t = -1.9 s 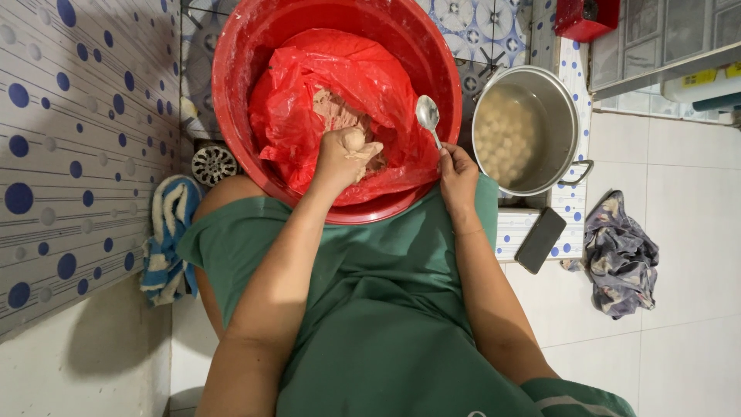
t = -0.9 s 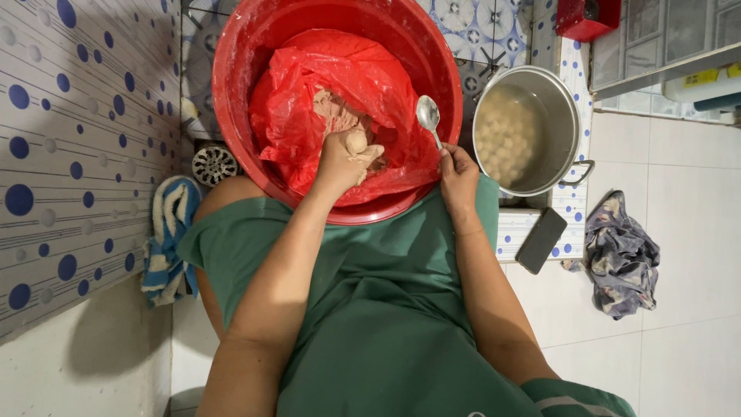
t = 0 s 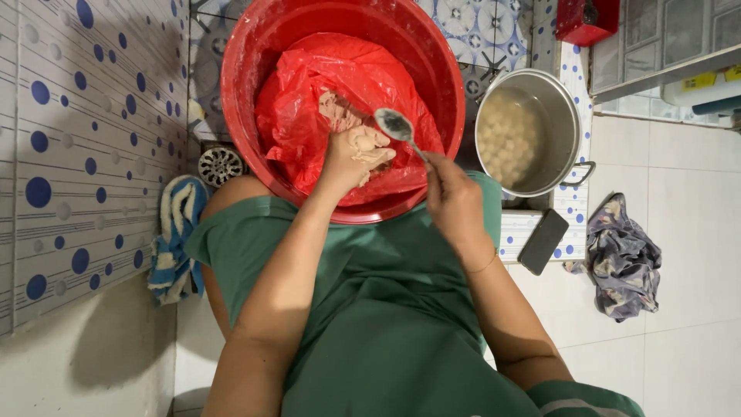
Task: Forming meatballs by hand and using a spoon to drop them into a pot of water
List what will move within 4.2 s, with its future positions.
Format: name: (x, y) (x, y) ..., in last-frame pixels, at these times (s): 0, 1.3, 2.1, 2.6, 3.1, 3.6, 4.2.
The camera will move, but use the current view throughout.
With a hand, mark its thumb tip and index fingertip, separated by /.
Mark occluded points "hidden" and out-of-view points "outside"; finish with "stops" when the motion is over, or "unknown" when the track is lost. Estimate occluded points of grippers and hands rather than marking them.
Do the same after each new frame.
metal spoon: (405, 136) (409, 159) (508, 124) (450, 143) (385, 193) (397, 190) (415, 156)
handful of meat paste: (366, 151) (362, 165) (360, 162) (357, 162) (378, 169) (381, 166) (358, 155)
left hand: (388, 150)/(381, 138) (370, 165)/(369, 160) (370, 166)/(363, 165) (373, 148)/(358, 152) (384, 174)/(393, 157) (405, 169)/(396, 170) (376, 141)/(370, 137)
right hand: (428, 166)/(422, 155) (432, 178)/(425, 177) (515, 144)/(510, 141) (471, 177)/(466, 165) (407, 205)/(400, 201) (409, 196)/(404, 197) (432, 177)/(427, 173)

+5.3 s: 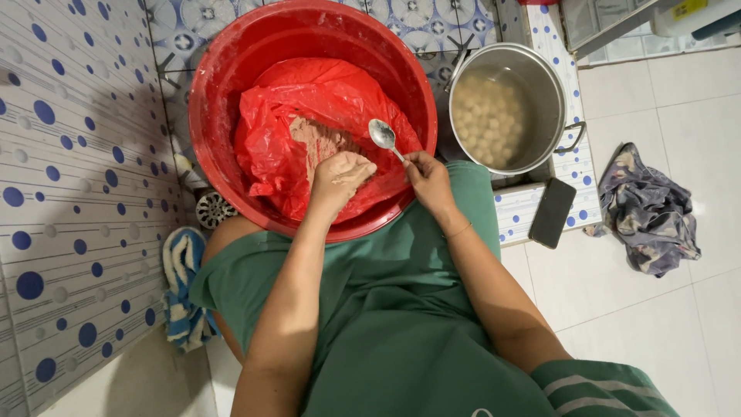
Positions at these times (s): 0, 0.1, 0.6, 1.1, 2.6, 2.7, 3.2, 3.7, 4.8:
metal spoon: (389, 142) (389, 143) (389, 143) (388, 143) (365, 156) (363, 158) (358, 172) (386, 165) (479, 112)
beige meatball: hidden hidden (340, 164) hidden (347, 166) (346, 166) (346, 168) (375, 159) hidden
left hand: (373, 168)/(367, 163) (373, 173)/(364, 162) (368, 173)/(354, 176) (376, 171)/(370, 167) (364, 178)/(348, 183) (367, 176)/(356, 176) (354, 178)/(350, 165) (357, 176)/(355, 175) (360, 173)/(350, 176)
right hand: (407, 164)/(401, 162) (407, 164)/(400, 161) (406, 164)/(399, 162) (406, 164)/(399, 162) (391, 180)/(386, 172) (389, 179)/(383, 171) (381, 192)/(376, 186) (412, 185)/(403, 184) (492, 136)/(487, 133)

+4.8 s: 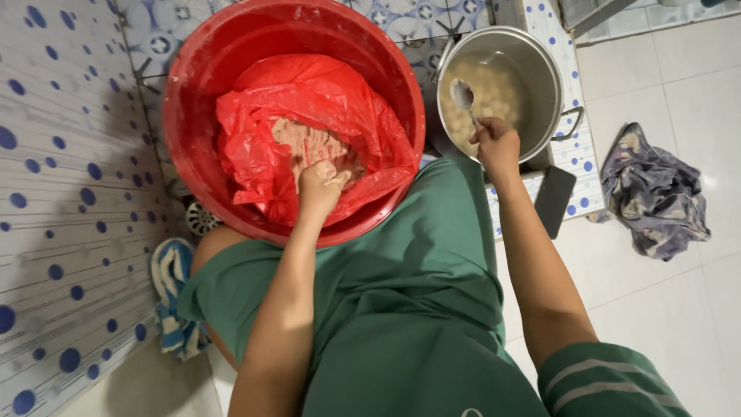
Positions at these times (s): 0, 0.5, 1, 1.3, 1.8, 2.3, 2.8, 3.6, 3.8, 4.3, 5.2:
metal spoon: (467, 103) (360, 183) (351, 196) (344, 209) (336, 210) (328, 228) (336, 203) (319, 214) (319, 207) (365, 147) (370, 134)
handful of meat paste: (331, 177) (321, 189) (321, 203) (316, 200) (313, 193) (315, 184) (329, 178) (324, 186) (322, 178) (290, 178) (297, 186)
left hand: (346, 175)/(335, 179) (331, 161)/(309, 171) (327, 168)/(317, 187) (313, 162)/(313, 182) (282, 160)/(315, 162) (275, 159)/(310, 161) (305, 161)/(321, 169) (281, 167)/(312, 171) (291, 167)/(311, 173) (297, 162)/(297, 164) (331, 171)/(305, 186)
right hand: (482, 128)/(477, 124) (382, 206)/(375, 199) (371, 216)/(365, 211) (369, 231)/(360, 217) (370, 240)/(363, 231) (365, 249)/(353, 237) (371, 218)/(361, 209) (353, 234)/(339, 221) (358, 228)/(343, 211) (390, 172)/(381, 165) (392, 159)/(384, 151)

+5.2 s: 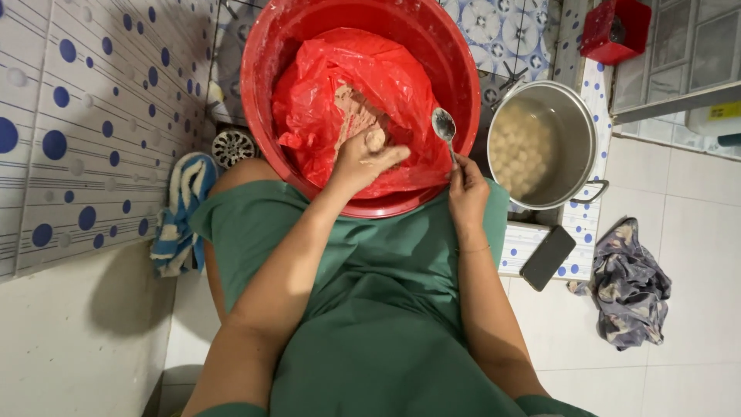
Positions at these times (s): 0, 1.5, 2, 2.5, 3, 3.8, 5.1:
metal spoon: (448, 137) (447, 136) (445, 137) (446, 137) (446, 138) (446, 138) (392, 164)
left hand: (407, 152)/(377, 155) (375, 117)/(388, 155) (400, 160)/(393, 144) (406, 146)/(389, 148) (401, 160)/(393, 143) (403, 143)/(394, 142) (381, 161)/(376, 155)
right hand: (457, 167)/(452, 157) (457, 166)/(451, 156) (455, 168)/(451, 159) (455, 167)/(451, 157) (456, 168)/(451, 159) (456, 167)/(452, 157) (409, 186)/(400, 183)

